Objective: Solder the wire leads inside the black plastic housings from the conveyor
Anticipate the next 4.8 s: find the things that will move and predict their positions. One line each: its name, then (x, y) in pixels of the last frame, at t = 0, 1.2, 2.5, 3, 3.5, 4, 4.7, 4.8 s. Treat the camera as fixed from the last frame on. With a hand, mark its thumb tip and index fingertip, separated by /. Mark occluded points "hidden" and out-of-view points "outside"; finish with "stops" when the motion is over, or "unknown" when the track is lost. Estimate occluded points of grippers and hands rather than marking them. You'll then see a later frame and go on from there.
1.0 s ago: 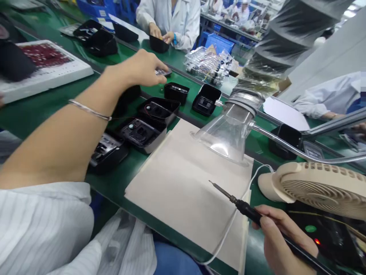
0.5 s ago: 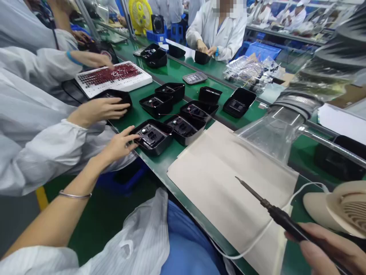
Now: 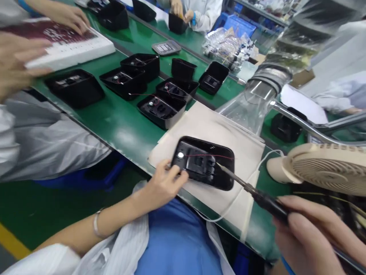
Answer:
soldering iron: hidden (252, 175) (264, 174) (247, 175) (248, 174) (247, 175) (243, 173) (243, 173)
black plastic housing: (204, 163) (232, 174) (234, 172) (230, 182) stops
left hand: (178, 175)/(184, 176) (211, 180)/(210, 164) (212, 174)/(206, 158) (202, 159)/(208, 158) stops

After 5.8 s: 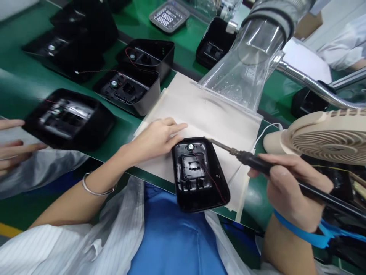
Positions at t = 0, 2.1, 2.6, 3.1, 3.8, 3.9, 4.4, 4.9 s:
soldering iron: (263, 166) hidden hidden hidden (246, 167) (246, 166) (248, 172) (242, 169)
black plastic housing: (199, 174) outside outside outside hidden hidden hidden hidden
black plastic housing: (69, 118) (44, 126) (96, 180) (226, 164) stops
left hand: (182, 137)/(189, 131) (42, 114)/(37, 113) (71, 165)/(80, 152) (197, 153)/(197, 142) (207, 186)/(199, 157) (206, 185)/(199, 157) (203, 181)/(199, 157) (201, 178)/(199, 157)

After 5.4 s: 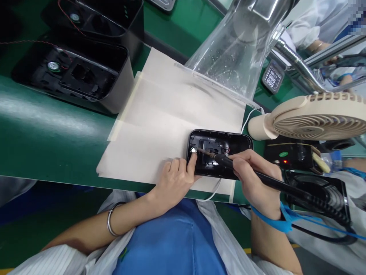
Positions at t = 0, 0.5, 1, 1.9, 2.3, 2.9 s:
soldering iron: (243, 168) (243, 169) (256, 152) (233, 152) stops
black plastic housing: (219, 154) (219, 154) (216, 163) (214, 169) stops
left hand: (196, 172)/(193, 153) (196, 172)/(192, 154) (188, 169)/(183, 141) (175, 151)/(185, 141) stops
right hand: (235, 159)/(229, 165) (236, 160)/(230, 166) (262, 147)/(256, 151) (228, 147)/(225, 156) stops

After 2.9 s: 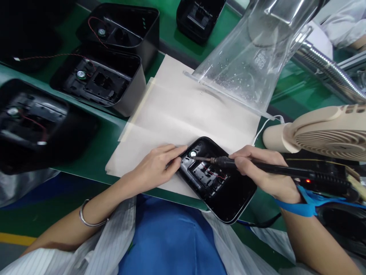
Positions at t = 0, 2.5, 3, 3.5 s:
soldering iron: (240, 164) hidden hidden (347, 211)
left hand: (180, 157)/(191, 146) (190, 175)/(194, 159) (191, 165)/(193, 156) (195, 159)/(186, 154)

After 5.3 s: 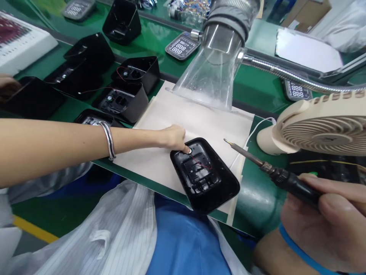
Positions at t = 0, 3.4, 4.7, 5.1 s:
black plastic housing: (204, 176) (196, 164) (184, 167) (184, 171)
left hand: (191, 153)/(180, 149) (173, 176)/(170, 160) (165, 177)/(163, 171) (166, 180)/(162, 174)

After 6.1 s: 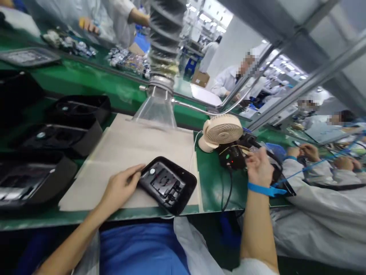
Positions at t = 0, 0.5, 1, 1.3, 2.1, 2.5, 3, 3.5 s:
soldering iron: (268, 155) (244, 167) (210, 184) (189, 175) (189, 176) (188, 180) (191, 184) (189, 179)
black plastic housing: (168, 185) (165, 187) (164, 187) (162, 186) (161, 186) stops
left hand: (141, 172)/(146, 167) (137, 179)/(135, 173) (140, 178)/(140, 172) (138, 178)/(139, 172) stops

